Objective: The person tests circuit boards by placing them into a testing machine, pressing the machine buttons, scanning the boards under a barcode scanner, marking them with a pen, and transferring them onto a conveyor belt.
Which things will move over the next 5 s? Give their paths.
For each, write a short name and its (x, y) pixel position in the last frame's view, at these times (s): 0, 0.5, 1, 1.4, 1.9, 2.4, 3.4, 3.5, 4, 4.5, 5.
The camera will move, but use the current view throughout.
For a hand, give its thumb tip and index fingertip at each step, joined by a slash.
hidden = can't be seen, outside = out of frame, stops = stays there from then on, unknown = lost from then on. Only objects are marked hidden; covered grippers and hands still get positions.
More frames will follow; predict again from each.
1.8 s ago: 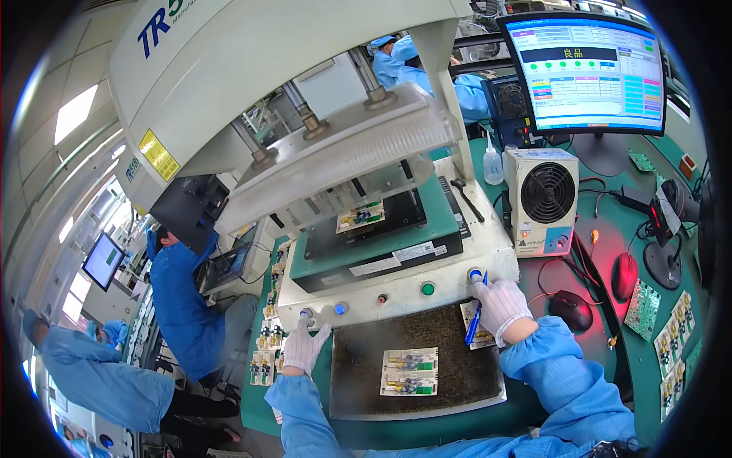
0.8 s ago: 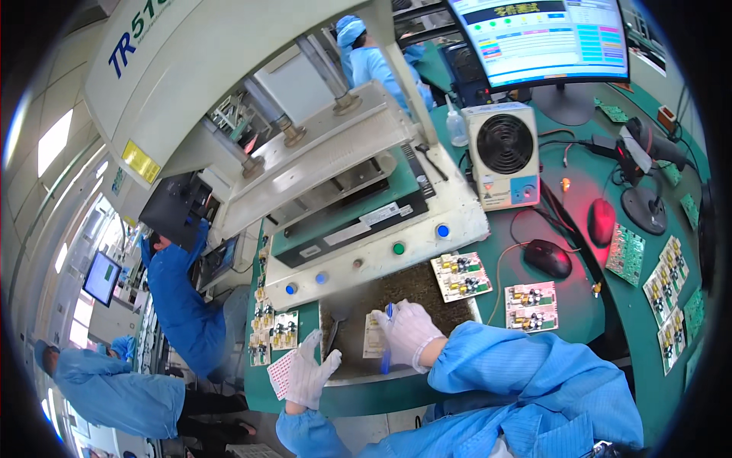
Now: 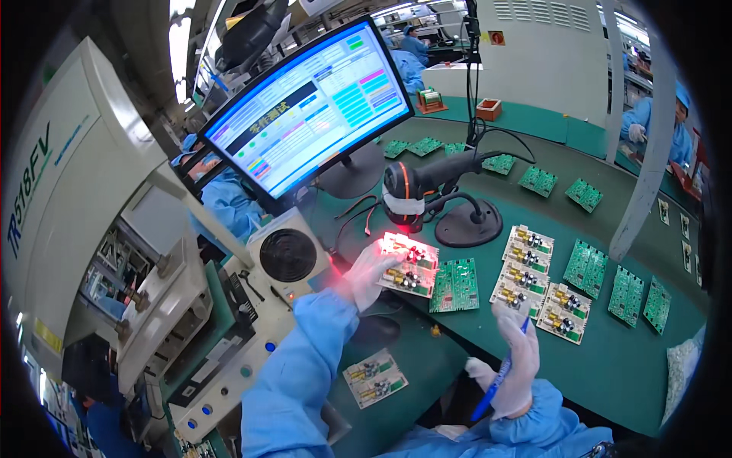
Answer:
blue marker pen: (499, 376) (522, 367) (551, 378) (542, 354) (534, 385) (563, 387) hidden hidden (684, 234) (669, 199) hidden
circuit board panel: (407, 264) (418, 269) (435, 275) (483, 339) (490, 328) (495, 323) (623, 264) (601, 232) (613, 213) stops
circuit board panel: (584, 195) (584, 195) (584, 195) (584, 195) (584, 195) (584, 195) (584, 195) (584, 195) (584, 195) (591, 204) (594, 173)
left hand: (399, 259)/(404, 252) (411, 281)/(423, 258) (431, 278)/(441, 265) (480, 360)/(488, 324) (479, 336)/(483, 311) (482, 330)/(486, 304) (613, 217)/(614, 248) (596, 193)/(601, 228) (620, 197)/(604, 206) (602, 210)/(581, 185) (604, 161)/(600, 156)
right hand: (461, 365)/(496, 323) (498, 347)/(519, 322) (534, 339)/(533, 313) (515, 324)/(519, 332) (508, 354)/(511, 367) (548, 360)/(534, 352) (689, 315)/(682, 326) unknown

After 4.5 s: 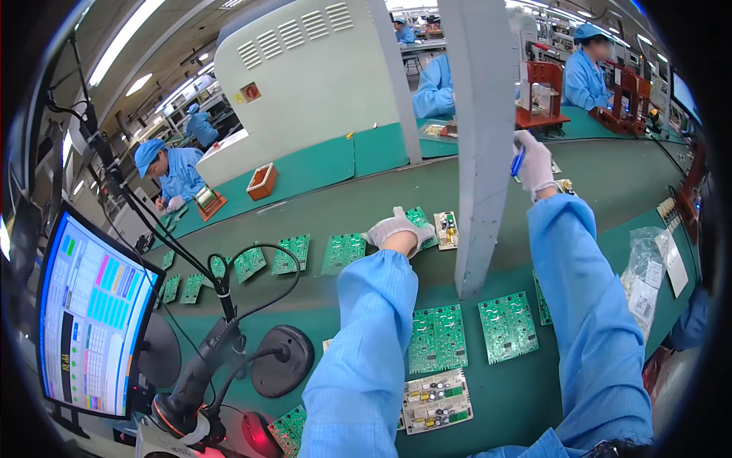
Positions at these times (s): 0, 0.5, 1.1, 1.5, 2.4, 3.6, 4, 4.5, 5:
blue marker pen: (518, 161) (645, 420) outside outside hidden hidden outside stops
circuit board panel: (416, 228) (400, 206) outside outside hidden hidden hidden hidden hidden
left hand: (433, 226)/(395, 211) (407, 185)/(401, 176) outside unknown
right hand: (504, 142)/(510, 139) (664, 323)/(667, 303) outside outside unknown

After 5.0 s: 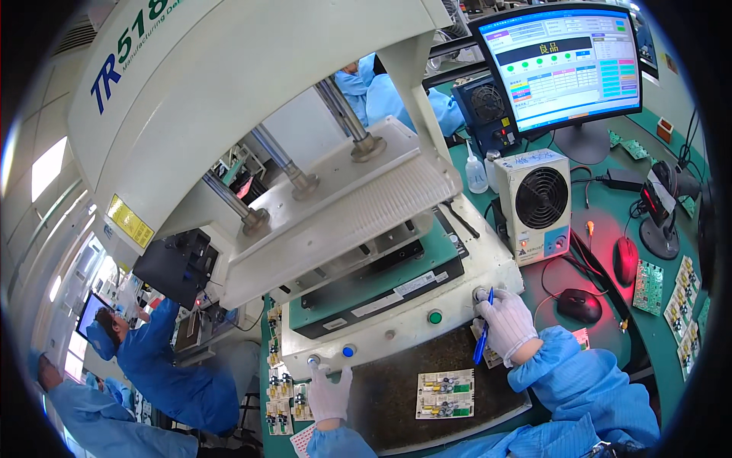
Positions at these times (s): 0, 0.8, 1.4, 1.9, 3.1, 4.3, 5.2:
blue marker pen: (484, 331) (444, 402) (660, 373) (672, 373) hidden hidden hidden
circuit board panel: (445, 394) (433, 396) (637, 271) (639, 259) (679, 344) (682, 328) hidden
left hand: (345, 369)/(319, 365) (407, 386)/(384, 384) (639, 269)/(634, 262) (636, 255)/(629, 246) (671, 350)/(665, 331) (668, 326)/(662, 308) unknown
right hand: (480, 322)/(485, 310) (436, 393)/(435, 381) (645, 358)/(670, 325) (664, 354)/(679, 335) unknown

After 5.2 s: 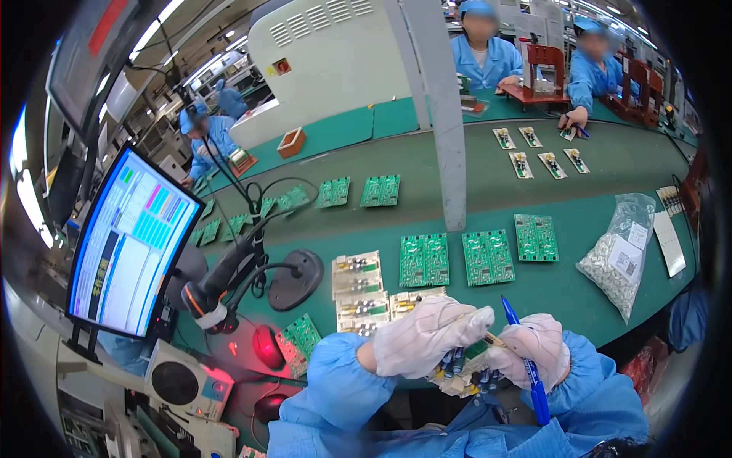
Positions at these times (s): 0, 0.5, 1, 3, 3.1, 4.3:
blue marker pen: (527, 364) (548, 342) (565, 196) hidden (389, 456) (379, 402)
circuit board panel: (469, 361) (494, 343) (410, 195) (431, 191) stops
left hand: (467, 342)/(491, 318) (502, 327)/(518, 294) (405, 158)/(402, 182) (292, 456)/(286, 457) (302, 455)/(291, 457) (305, 454)/(282, 447)
right hand: (486, 360)/(497, 349) (510, 333)/(523, 322) (542, 161)/(544, 173) (422, 334)/(412, 347) (347, 436)/(342, 432) (357, 413)/(354, 406)

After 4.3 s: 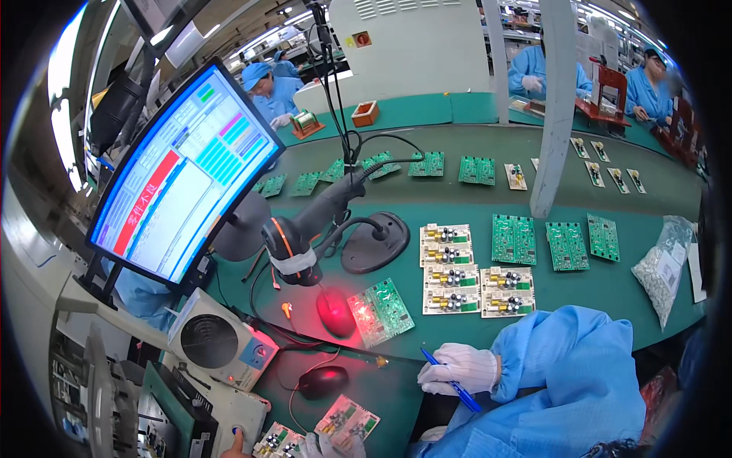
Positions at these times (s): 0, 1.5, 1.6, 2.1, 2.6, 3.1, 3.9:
blue marker pen: (452, 381) (391, 419) (370, 423) (352, 434) (607, 312) (613, 305) (526, 197)
circuit board panel: (278, 443) (284, 439) (287, 431) (372, 432) (527, 392) (576, 306) (571, 304)
circuit board panel: (347, 421) (347, 421) (345, 424) (344, 433) (596, 306) (604, 305) (609, 307)
left hand: (354, 436)/(329, 427) (308, 445)/(269, 431) (309, 442)/(271, 424) (288, 443)/(255, 430) (523, 411)/(519, 374) (574, 331)/(582, 291) (539, 389)/(530, 357)
right hand: (426, 392)/(424, 384) (383, 426)/(357, 407) (369, 435)/(335, 416) (357, 444)/(327, 419) (582, 341)/(600, 291) (594, 334)/(604, 291) (517, 198)/(510, 192)

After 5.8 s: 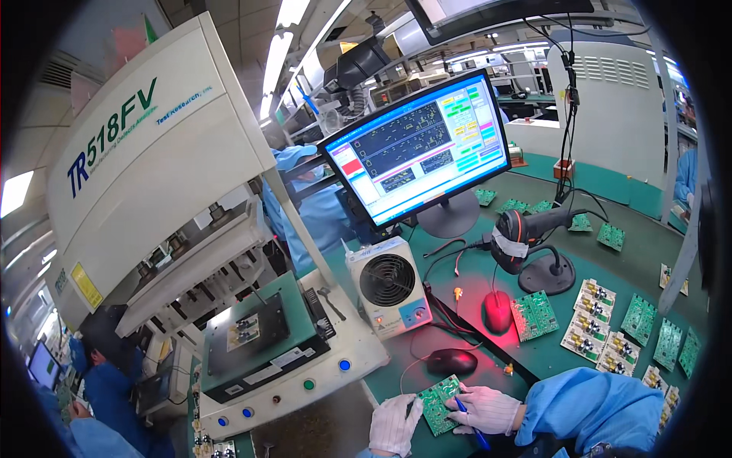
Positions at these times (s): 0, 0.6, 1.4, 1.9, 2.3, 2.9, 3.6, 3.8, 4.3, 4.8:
blue marker pen: (471, 423) (479, 414) (345, 324) (343, 320) (396, 344) (438, 408) (438, 427) (435, 424) (487, 414) (482, 440)
circuit board panel: (242, 332) (242, 332) (242, 322) (314, 407) (317, 423) stops
black brush: (331, 303) (331, 303) (331, 303) (331, 291) (340, 313) (383, 393) (394, 400) (393, 398) (464, 391) (515, 437)
left hand: (422, 404)/(413, 398) (264, 354)/(256, 349) (241, 337)/(233, 328) (320, 417)/(307, 414) (350, 433)/(330, 427) (353, 402)/(369, 396) (302, 415)/(342, 379) (312, 413)/(344, 377) (329, 411)/(354, 403) (432, 401)/(445, 376)
right hand: (454, 429)/(451, 414) (464, 419)/(463, 407) (347, 305)/(349, 307) (341, 298)/(344, 294) (377, 326)/(366, 313) (414, 402)/(415, 391) (423, 416)/(426, 404) (421, 416)/(424, 403) (464, 404)/(472, 401) (466, 427)/(460, 424)

